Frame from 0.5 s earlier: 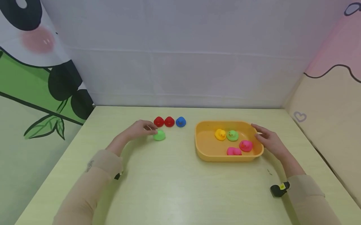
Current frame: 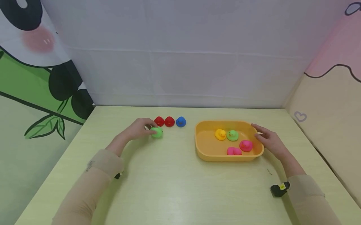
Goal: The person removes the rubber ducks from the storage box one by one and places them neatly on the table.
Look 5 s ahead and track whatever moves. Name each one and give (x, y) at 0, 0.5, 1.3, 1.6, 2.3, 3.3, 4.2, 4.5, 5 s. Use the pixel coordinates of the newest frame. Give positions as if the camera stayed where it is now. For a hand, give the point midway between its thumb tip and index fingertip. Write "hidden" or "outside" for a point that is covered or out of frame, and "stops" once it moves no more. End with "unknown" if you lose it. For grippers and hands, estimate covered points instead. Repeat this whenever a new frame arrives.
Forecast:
green rubber duck: (157, 133) (145, 127) (141, 133) (141, 133) (142, 131) (148, 123) stops
left hand: (152, 130) (138, 125) (132, 133) (136, 128) (139, 128) (143, 120) (140, 118) (140, 117) (150, 116)

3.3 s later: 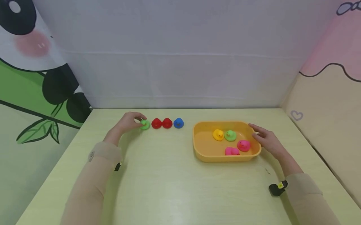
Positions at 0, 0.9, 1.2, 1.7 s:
left hand: (140, 122) (137, 120) (137, 119) (147, 118)

